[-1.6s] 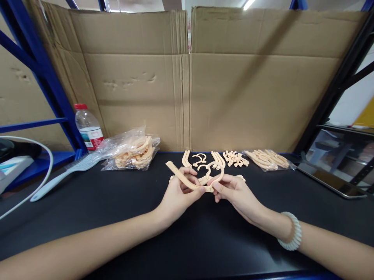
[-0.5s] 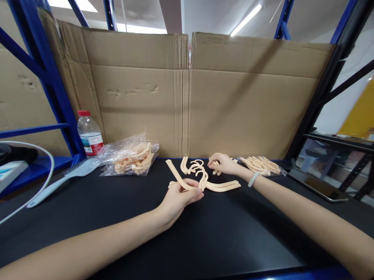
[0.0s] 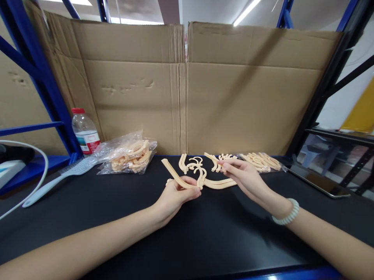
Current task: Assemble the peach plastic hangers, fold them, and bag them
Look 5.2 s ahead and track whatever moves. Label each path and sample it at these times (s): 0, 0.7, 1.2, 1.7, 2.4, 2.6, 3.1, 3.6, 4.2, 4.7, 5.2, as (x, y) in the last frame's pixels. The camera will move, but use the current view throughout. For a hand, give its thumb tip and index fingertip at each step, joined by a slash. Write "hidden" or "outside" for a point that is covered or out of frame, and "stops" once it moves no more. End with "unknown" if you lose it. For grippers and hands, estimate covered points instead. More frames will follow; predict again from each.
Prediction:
peach hanger arm: (176, 177) (180, 183) (180, 184) (181, 183) (175, 171) (170, 164) (186, 187) stops
peach hanger hook: (203, 173) hidden hidden (197, 182) (202, 171) (194, 152) (206, 171) stops
peach hanger arm: (213, 159) (213, 170) (213, 174) (208, 175) (226, 173) (222, 170) (221, 188) (221, 189) (221, 186) stops
left hand: (203, 190)/(198, 186) (207, 198)/(203, 194) (207, 201)/(203, 197) (205, 201)/(200, 196) (200, 182)/(194, 181) (188, 169)/(182, 169) (177, 182)/(174, 181) (178, 191)/(174, 187) (179, 188)/(178, 182) (168, 172)/(166, 179) (167, 171)/(170, 174)
right hand: (223, 163)/(220, 162) (209, 189)/(205, 179) (207, 193)/(204, 186) (205, 198)/(207, 193) (210, 182)/(214, 178) (224, 174)/(225, 169) (231, 187)/(232, 183) (232, 189)/(232, 187) (231, 184)/(230, 180) (229, 163)/(230, 165) (231, 163)/(232, 165)

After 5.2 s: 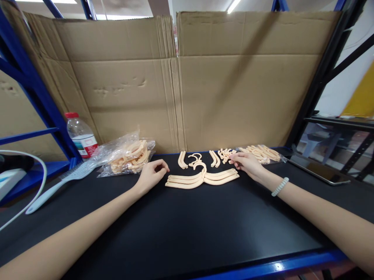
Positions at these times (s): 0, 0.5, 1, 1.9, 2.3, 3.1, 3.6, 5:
peach hanger arm: (179, 160) (179, 160) (179, 160) (179, 160) (179, 160) (174, 156) (172, 154) (181, 179)
peach hanger hook: (194, 157) (194, 157) (194, 157) (194, 157) (194, 157) (191, 156) (212, 141) (216, 162)
right hand: (229, 158)/(231, 160) (229, 159)/(231, 160) (229, 158)/(231, 160) (230, 158)/(230, 160) (225, 155)/(224, 156) (190, 150)/(192, 147) (213, 139)/(215, 142) (208, 182)/(208, 178)

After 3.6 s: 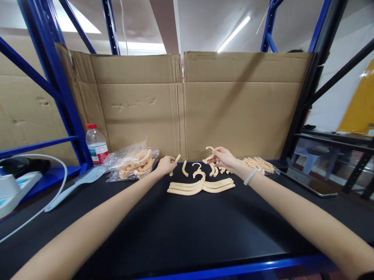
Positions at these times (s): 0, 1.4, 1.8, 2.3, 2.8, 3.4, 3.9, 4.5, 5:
peach hanger arm: (175, 163) (184, 183) (183, 185) (187, 192) (185, 186) (187, 183) (182, 182) stops
peach hanger hook: (211, 152) (213, 170) (210, 180) (209, 176) (212, 176) (203, 176) (199, 175) (199, 175) (195, 181)
peach hanger arm: (212, 170) (212, 170) (212, 170) (212, 170) (212, 170) (212, 170) (211, 168) (214, 160) (215, 165)
left hand: (181, 161)/(179, 160) (198, 191)/(190, 182) (199, 191)/(194, 190) (200, 194)/(195, 196) (201, 194)/(195, 193) (204, 195)/(195, 188) (200, 190)/(192, 188) (199, 190)/(191, 187) (202, 193)/(191, 187)
right hand: (212, 150)/(214, 153) (206, 187)/(207, 184) (204, 188)/(204, 189) (203, 192)/(204, 192) (201, 193)/(206, 192) (199, 189)/(201, 193) (211, 171)/(210, 171) (214, 155)/(212, 157) (212, 179)/(214, 161)

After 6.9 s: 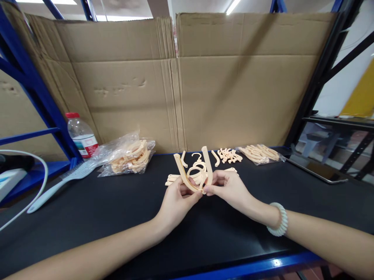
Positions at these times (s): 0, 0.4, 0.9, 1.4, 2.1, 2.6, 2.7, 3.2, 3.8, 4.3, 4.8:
peach hanger arm: (184, 177) (180, 172) (180, 164) (188, 187) (187, 186) stops
peach hanger hook: (198, 172) (203, 165) (206, 149) (206, 167) stops
peach hanger arm: (209, 168) (215, 164) (222, 166) (221, 185) (221, 183) (221, 182) (221, 182) (224, 184) stops
left hand: (204, 192)/(193, 185) (204, 187)/(192, 181) (179, 163)/(174, 161) (178, 187)/(174, 185) (179, 186)/(176, 185) (178, 186)/(179, 179) (177, 185)/(180, 178) (164, 169)/(166, 175) (164, 171)/(165, 178) (165, 170)/(168, 174) (163, 169)/(164, 177)
right hand: (201, 190)/(209, 188) (203, 184)/(208, 181) (228, 167)/(230, 164) (231, 184)/(232, 180) (230, 181)/(232, 179) (231, 180)/(229, 175) (232, 181)/(228, 175) (238, 169)/(238, 169) (242, 167)/(245, 170) (242, 163)/(240, 165) (239, 159)/(244, 165)

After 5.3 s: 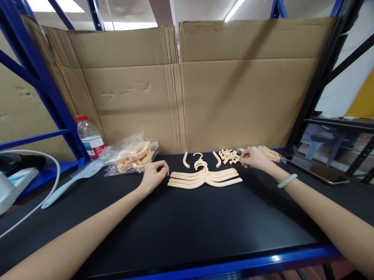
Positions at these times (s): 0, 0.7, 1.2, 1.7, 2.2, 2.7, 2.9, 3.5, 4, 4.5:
peach hanger arm: (185, 160) (185, 160) (182, 156) (179, 151) (181, 173) (185, 181) (186, 181) (183, 175) stops
peach hanger hook: (200, 156) (200, 156) (196, 155) (202, 143) (213, 158) (211, 165) (210, 166) (214, 165) (199, 168) (197, 166)
left hand: (164, 170)/(167, 175) (176, 160)/(174, 161) unknown
right hand: (242, 160)/(241, 164) (211, 153)/(218, 157) (195, 156)/(197, 154) (202, 148)/(204, 151) (206, 175)/(206, 177) (204, 180)/(208, 182) (203, 182)/(208, 183) (202, 178)/(205, 178) (199, 181)/(198, 180) (219, 165)/(216, 167)

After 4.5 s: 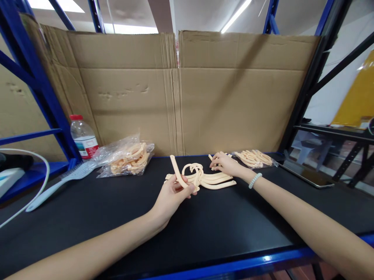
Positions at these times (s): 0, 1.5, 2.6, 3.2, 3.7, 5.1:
peach hanger arm: (179, 177) (176, 176) (174, 176) (175, 176) (170, 170) (186, 189)
peach hanger hook: (193, 168) (189, 172) (188, 171) (190, 167) (190, 157) (200, 170)
peach hanger arm: (213, 161) (201, 167) (198, 169) (203, 166) (214, 169) (213, 185)
left hand: (197, 186)/(188, 182) (195, 189)/(186, 182) (196, 190)/(185, 185) (195, 188)/(185, 182) (184, 173)/(175, 171) (191, 195)/(188, 178)
right hand: (214, 168)/(211, 169) (198, 185)/(197, 181) (197, 191)/(198, 186) (195, 188)/(203, 185) (216, 171)/(217, 168) (204, 189)/(206, 173)

